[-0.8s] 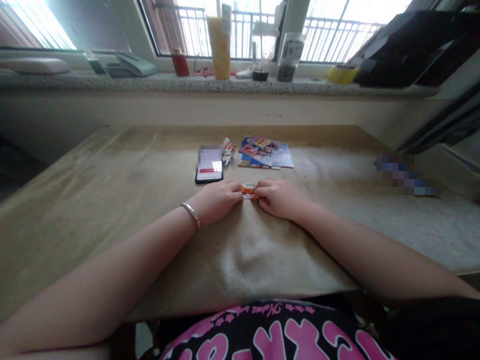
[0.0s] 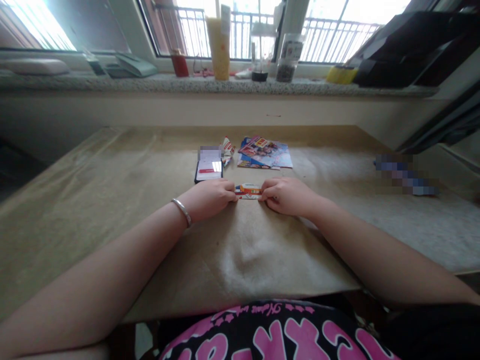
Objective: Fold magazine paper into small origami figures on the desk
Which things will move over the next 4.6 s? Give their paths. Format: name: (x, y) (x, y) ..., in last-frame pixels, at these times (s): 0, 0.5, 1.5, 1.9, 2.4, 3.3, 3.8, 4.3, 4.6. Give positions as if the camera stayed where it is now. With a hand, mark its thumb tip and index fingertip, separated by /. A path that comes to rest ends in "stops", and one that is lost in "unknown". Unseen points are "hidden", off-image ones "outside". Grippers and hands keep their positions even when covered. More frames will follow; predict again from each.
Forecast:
left hand: (232, 199)/(235, 203) (231, 197)/(239, 198) (238, 200)/(244, 194) (242, 205)/(248, 191) (241, 201)/(250, 193) (241, 198)/(248, 198) (245, 202)/(244, 204) (243, 203)/(242, 205) (242, 201)/(245, 202)
right hand: (267, 200)/(260, 203) (265, 197)/(259, 200) (260, 196)/(253, 197) (257, 202)/(246, 205) (257, 198)/(252, 196) (252, 203)/(251, 201) (251, 201)/(251, 203) (250, 202)/(248, 205) (251, 199)/(251, 201)

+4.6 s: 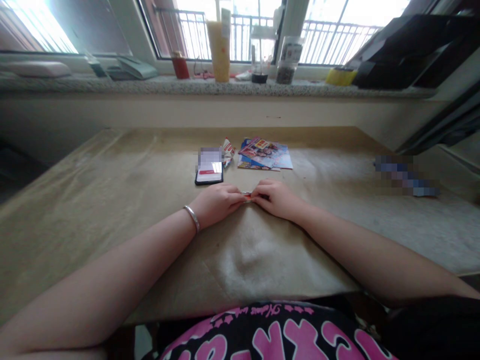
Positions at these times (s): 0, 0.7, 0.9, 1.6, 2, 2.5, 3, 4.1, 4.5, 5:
left hand: (243, 203)/(246, 203) (244, 202)/(249, 201) (244, 202)/(247, 202) (244, 204)/(246, 207) (243, 203)/(248, 204) (244, 203)/(246, 204) (244, 201)/(246, 203) (239, 204)/(242, 206) (236, 205)/(238, 206) (233, 201)/(237, 205)
right hand: (252, 200)/(252, 202) (256, 199)/(255, 199) (257, 201)/(254, 200) (256, 199)/(253, 201) (256, 200)/(254, 201) (256, 200)/(254, 202) (257, 199)/(253, 200) (264, 201)/(260, 204) (268, 200)/(265, 204) (267, 199)/(262, 198)

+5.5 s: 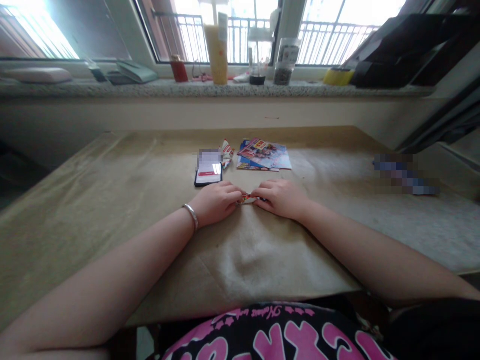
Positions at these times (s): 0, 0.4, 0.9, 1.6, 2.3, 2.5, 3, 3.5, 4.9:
left hand: (235, 202)/(243, 202) (242, 201)/(244, 200) (243, 200)/(245, 197) (239, 194)/(244, 194) (239, 196)/(246, 193) (239, 195)/(245, 194) (241, 196)/(245, 192) (240, 198)/(244, 198) (240, 200)/(237, 202)
right hand: (255, 202)/(254, 198) (254, 201)/(253, 199) (254, 200)/(252, 199) (254, 191)/(253, 193) (253, 191)/(251, 195) (253, 191)/(252, 194) (252, 193)/(251, 193) (255, 198)/(256, 198) (271, 198)/(270, 199)

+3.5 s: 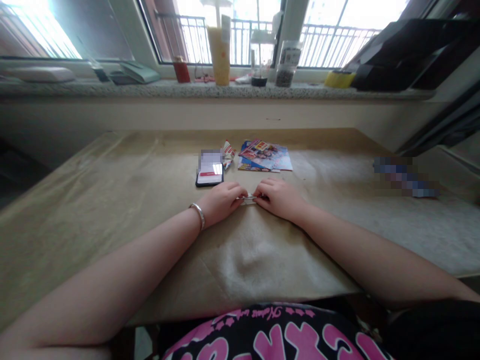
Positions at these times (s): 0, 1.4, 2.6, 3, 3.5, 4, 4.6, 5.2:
left hand: (241, 198)/(245, 198) (242, 200)/(238, 202) (241, 198)/(239, 201) (236, 197)/(236, 200) (237, 197)/(234, 199) (244, 199)/(247, 204) (244, 202)/(244, 200) (242, 196)/(242, 197)
right hand: (256, 199)/(257, 199) (272, 199)/(271, 200) (255, 197)/(256, 199) (259, 197)/(258, 200) (260, 196)/(257, 198) (255, 198)/(254, 198) (257, 191)/(255, 194) (254, 198)/(252, 198)

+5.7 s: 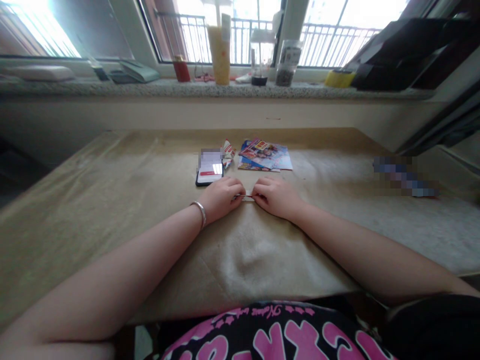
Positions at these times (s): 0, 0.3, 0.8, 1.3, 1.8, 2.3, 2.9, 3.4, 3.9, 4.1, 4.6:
left hand: (242, 196)/(243, 197) (241, 196)/(242, 197) (244, 199)/(245, 200) (243, 204)/(247, 204) (244, 208)/(250, 205) (245, 211)/(254, 203) (246, 212)/(249, 202) (246, 211)/(250, 205) (245, 211)/(250, 207) (246, 211)/(249, 208) (250, 219)/(248, 207)
right hand: (254, 196)/(254, 198) (253, 198)/(253, 198) (252, 197)/(252, 199) (255, 202)/(254, 204) (255, 199)/(254, 200) (255, 193)/(252, 195) (259, 202)/(254, 205) (257, 208)/(253, 211) (259, 201)/(254, 204) (257, 201)/(249, 199) (258, 198)/(251, 194)

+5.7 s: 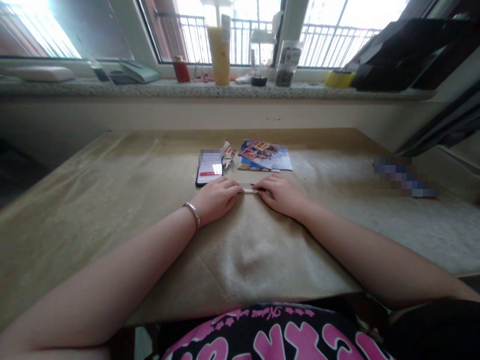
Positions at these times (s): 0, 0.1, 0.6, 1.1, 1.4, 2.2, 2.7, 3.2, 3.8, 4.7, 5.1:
small folded magazine paper origami piece: (250, 190) (250, 192) (251, 198) (252, 199) (252, 198) (256, 197) (255, 197) (253, 197) (249, 198) stops
left hand: (236, 197)/(244, 194) (236, 197)/(246, 193) (241, 202)/(251, 201) (240, 201)/(252, 200) (242, 202)/(255, 200) (242, 204)/(256, 200) (242, 204)/(255, 201) (239, 203)/(251, 201) (237, 200)/(245, 200) (242, 203)/(248, 200) (246, 206)/(244, 202)
right hand: (260, 192)/(253, 190) (261, 191)/(254, 191) (257, 198)/(254, 196) (258, 197)/(251, 196) (256, 197)/(251, 193) (255, 192)/(255, 190) (257, 193)/(255, 193) (263, 196)/(253, 196) (256, 204)/(252, 203) (255, 200)/(252, 201) (257, 200)/(253, 201)

